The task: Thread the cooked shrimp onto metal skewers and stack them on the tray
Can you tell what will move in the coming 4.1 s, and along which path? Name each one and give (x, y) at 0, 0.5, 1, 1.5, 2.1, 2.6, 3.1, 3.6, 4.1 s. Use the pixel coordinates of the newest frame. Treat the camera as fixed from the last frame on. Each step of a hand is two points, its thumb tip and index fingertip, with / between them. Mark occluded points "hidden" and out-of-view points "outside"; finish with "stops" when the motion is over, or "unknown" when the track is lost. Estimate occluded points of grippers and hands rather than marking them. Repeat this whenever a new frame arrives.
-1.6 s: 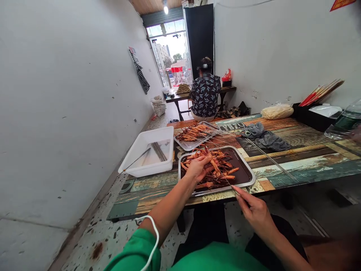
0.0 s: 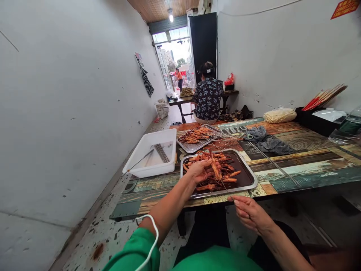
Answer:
long metal skewer: (226, 189) (241, 183) (250, 178) (255, 185) (257, 179) (258, 183) (258, 183) (258, 183) (248, 167)
cooked orange shrimp: (215, 167) (225, 161) (235, 163) (237, 165) (236, 160) (238, 162) (238, 162) (239, 161) (226, 149)
right hand: (234, 200)/(226, 199) (247, 195)/(241, 190) (260, 187)/(250, 182) (259, 190)/(252, 190) (255, 180)/(262, 185) (263, 190)/(266, 191) unknown

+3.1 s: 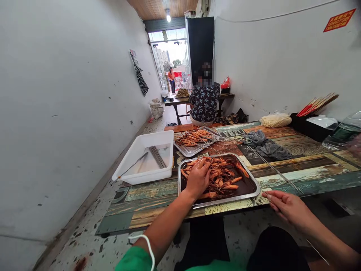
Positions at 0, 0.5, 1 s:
long metal skewer: (262, 191) (262, 191) (252, 174)
cooked orange shrimp: (241, 168) (242, 167) (228, 154)

